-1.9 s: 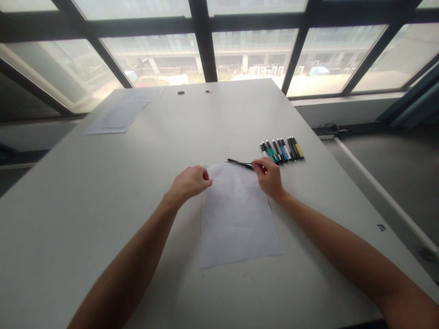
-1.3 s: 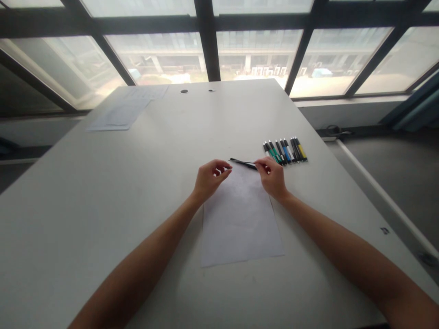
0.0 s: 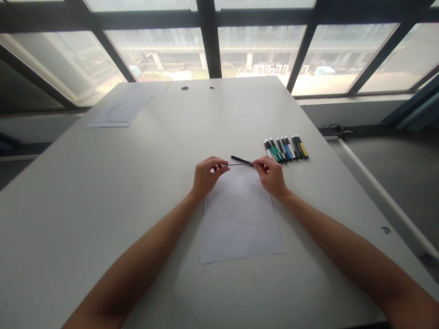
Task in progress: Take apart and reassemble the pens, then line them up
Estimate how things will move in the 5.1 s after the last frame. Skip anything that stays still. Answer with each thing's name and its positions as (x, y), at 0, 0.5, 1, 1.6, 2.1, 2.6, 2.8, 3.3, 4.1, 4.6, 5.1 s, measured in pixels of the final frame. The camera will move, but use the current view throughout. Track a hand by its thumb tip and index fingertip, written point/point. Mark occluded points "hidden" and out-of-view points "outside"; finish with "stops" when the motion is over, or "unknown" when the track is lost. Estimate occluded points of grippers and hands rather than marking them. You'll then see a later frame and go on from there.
black pen barrel: (244, 161) (244, 161) (244, 161) (244, 161) (243, 162) (246, 162) (252, 153) (263, 150) (261, 156) (262, 156) (259, 158)
thin pen refill: (239, 164) (239, 164) (239, 166) (230, 160) (230, 156) (229, 155) (229, 154) (230, 155) (231, 156) (231, 157) (233, 160)
left hand: (230, 167)/(228, 164) (230, 167)/(229, 164) (231, 167)/(231, 167) (224, 161)/(224, 164) stops
right hand: (255, 164)/(252, 166) (253, 165)/(251, 168) (253, 166)/(252, 172) (260, 159)/(253, 154) (249, 166)/(250, 166) (259, 165)/(255, 166) (262, 160)/(259, 160) (269, 157)/(267, 156) stops

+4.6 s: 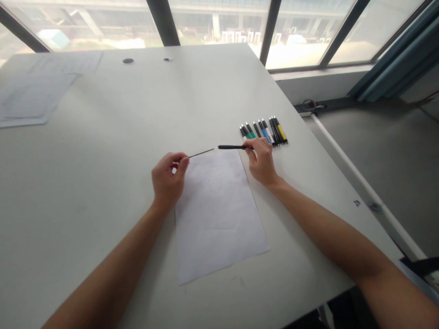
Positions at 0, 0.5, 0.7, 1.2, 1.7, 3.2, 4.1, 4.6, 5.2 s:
black pen barrel: (237, 147) (234, 150) (231, 151) (224, 158) (219, 160) stops
left hand: (187, 159)/(187, 161) (189, 161)/(190, 161) (189, 162)/(190, 161) (194, 164)/(194, 164) (196, 165)/(197, 165) (196, 166)/(197, 164) (198, 167)/(199, 164) (196, 166)/(199, 169) (197, 166)/(192, 164)
right hand: (247, 148)/(242, 149) (244, 147)/(240, 150) (242, 148)/(238, 151) (236, 155)/(231, 158) (232, 158)/(228, 160) (228, 164)/(228, 162) stops

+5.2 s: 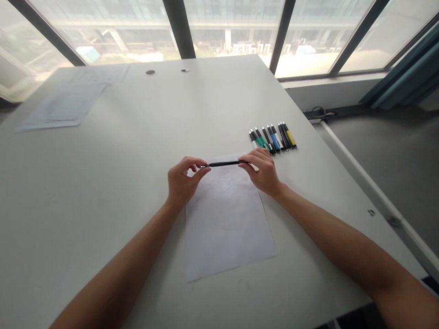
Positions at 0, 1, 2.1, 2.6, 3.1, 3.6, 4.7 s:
right hand: (239, 165)/(237, 163) (238, 164)/(242, 153) (240, 160)/(245, 152) (245, 153)/(249, 148) (245, 155)/(247, 146) (240, 161)/(240, 156) (239, 162)/(239, 162)

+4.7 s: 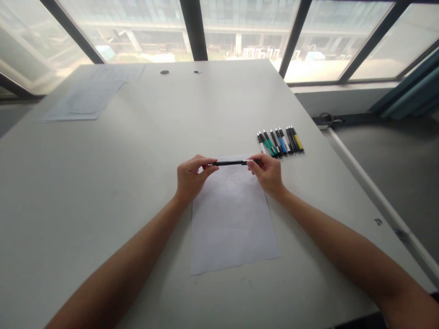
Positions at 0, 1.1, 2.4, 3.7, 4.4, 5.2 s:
left hand: (218, 167)/(217, 161) (221, 168)/(215, 154) (218, 165)/(212, 156) (213, 159)/(213, 168) stops

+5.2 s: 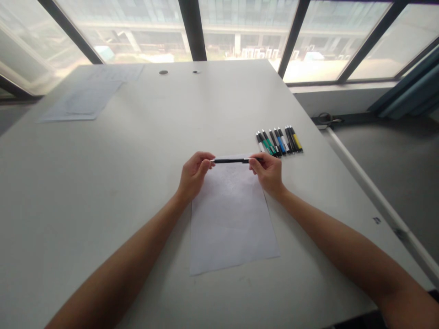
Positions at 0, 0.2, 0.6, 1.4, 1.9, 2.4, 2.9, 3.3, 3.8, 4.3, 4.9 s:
left hand: (210, 160)/(213, 160) (209, 159)/(211, 170) (214, 160)/(213, 166) (218, 165)/(216, 164) (216, 163)/(215, 161) (216, 164)/(214, 163) (215, 163)/(214, 161) (215, 164)/(214, 160) (215, 164)/(214, 163) (212, 160)/(213, 172) (213, 162)/(210, 173)

